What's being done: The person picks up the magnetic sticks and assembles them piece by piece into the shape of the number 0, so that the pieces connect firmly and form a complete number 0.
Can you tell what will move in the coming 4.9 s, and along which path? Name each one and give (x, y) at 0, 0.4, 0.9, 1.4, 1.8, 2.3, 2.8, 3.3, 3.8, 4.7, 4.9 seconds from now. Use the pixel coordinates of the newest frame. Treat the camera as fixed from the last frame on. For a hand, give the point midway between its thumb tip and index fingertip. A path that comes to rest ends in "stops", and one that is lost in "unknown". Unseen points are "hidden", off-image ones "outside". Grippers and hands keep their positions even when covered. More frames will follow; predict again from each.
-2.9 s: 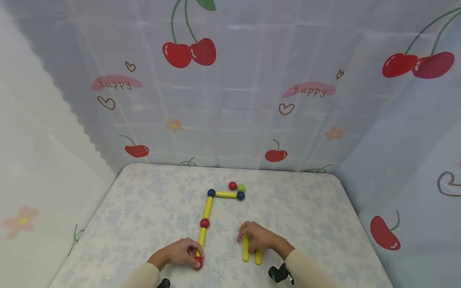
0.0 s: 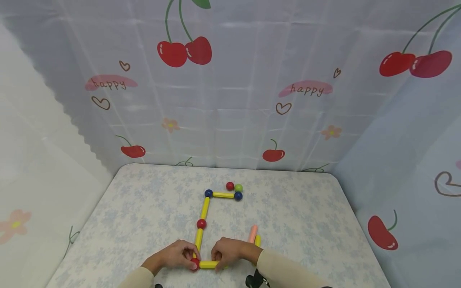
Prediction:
green magnetic ball: (238, 188) (238, 188) (238, 188) (238, 188) (238, 186) (244, 188) (245, 205) (240, 236) (238, 257) (233, 263) (234, 263)
right hand: (217, 266) (218, 261) (232, 212) (240, 187) (238, 186) (243, 188) (244, 206) (238, 237) (237, 258) (233, 264) (233, 263)

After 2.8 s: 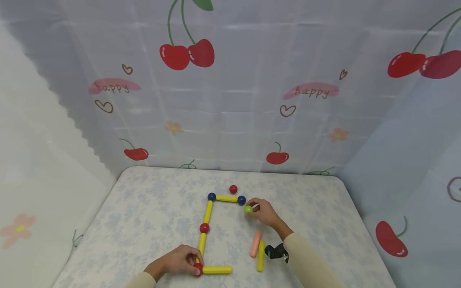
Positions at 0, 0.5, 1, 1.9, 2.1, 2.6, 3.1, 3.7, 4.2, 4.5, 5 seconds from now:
green magnetic ball: (249, 210) (243, 241) (242, 263) (237, 268) stops
pink magnetic stick: (256, 243) (256, 243) (256, 243) (256, 243) (256, 243) (256, 243) (256, 243) (254, 246) (247, 238) (247, 237) (241, 240)
right hand: (248, 210) (242, 242) (241, 263) (237, 270) (237, 269) (243, 250) (252, 241) (255, 247) (246, 236) (241, 229) (239, 232)

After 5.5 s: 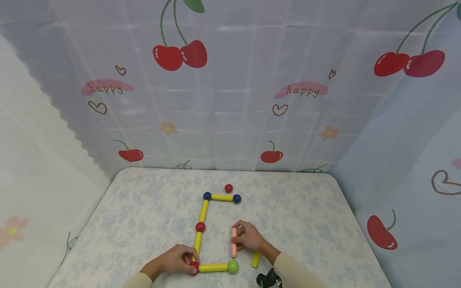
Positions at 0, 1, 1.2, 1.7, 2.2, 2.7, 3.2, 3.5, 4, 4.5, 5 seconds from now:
red magnetic ball: (228, 188) (228, 188) (228, 188) (228, 188) (228, 187) (228, 186) (227, 190) (231, 200) (235, 218) (234, 224) (235, 225)
right hand: (233, 235) (233, 235) (235, 231) (235, 204) (229, 187) (227, 189) (228, 189) (230, 199) (234, 217) (234, 223) (234, 223)

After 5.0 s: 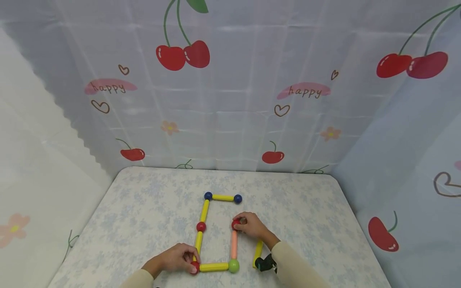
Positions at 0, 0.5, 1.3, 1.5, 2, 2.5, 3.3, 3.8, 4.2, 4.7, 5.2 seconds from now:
yellow magnetic stick: (258, 253) (258, 253) (258, 253) (258, 253) (258, 253) (256, 254) (252, 229) (250, 216) (245, 211) (238, 211) (236, 209)
right hand: (235, 223) (235, 223) (238, 222) (244, 225) (256, 248) (257, 257) (251, 229) (247, 211) (245, 204) (240, 207) (238, 205)

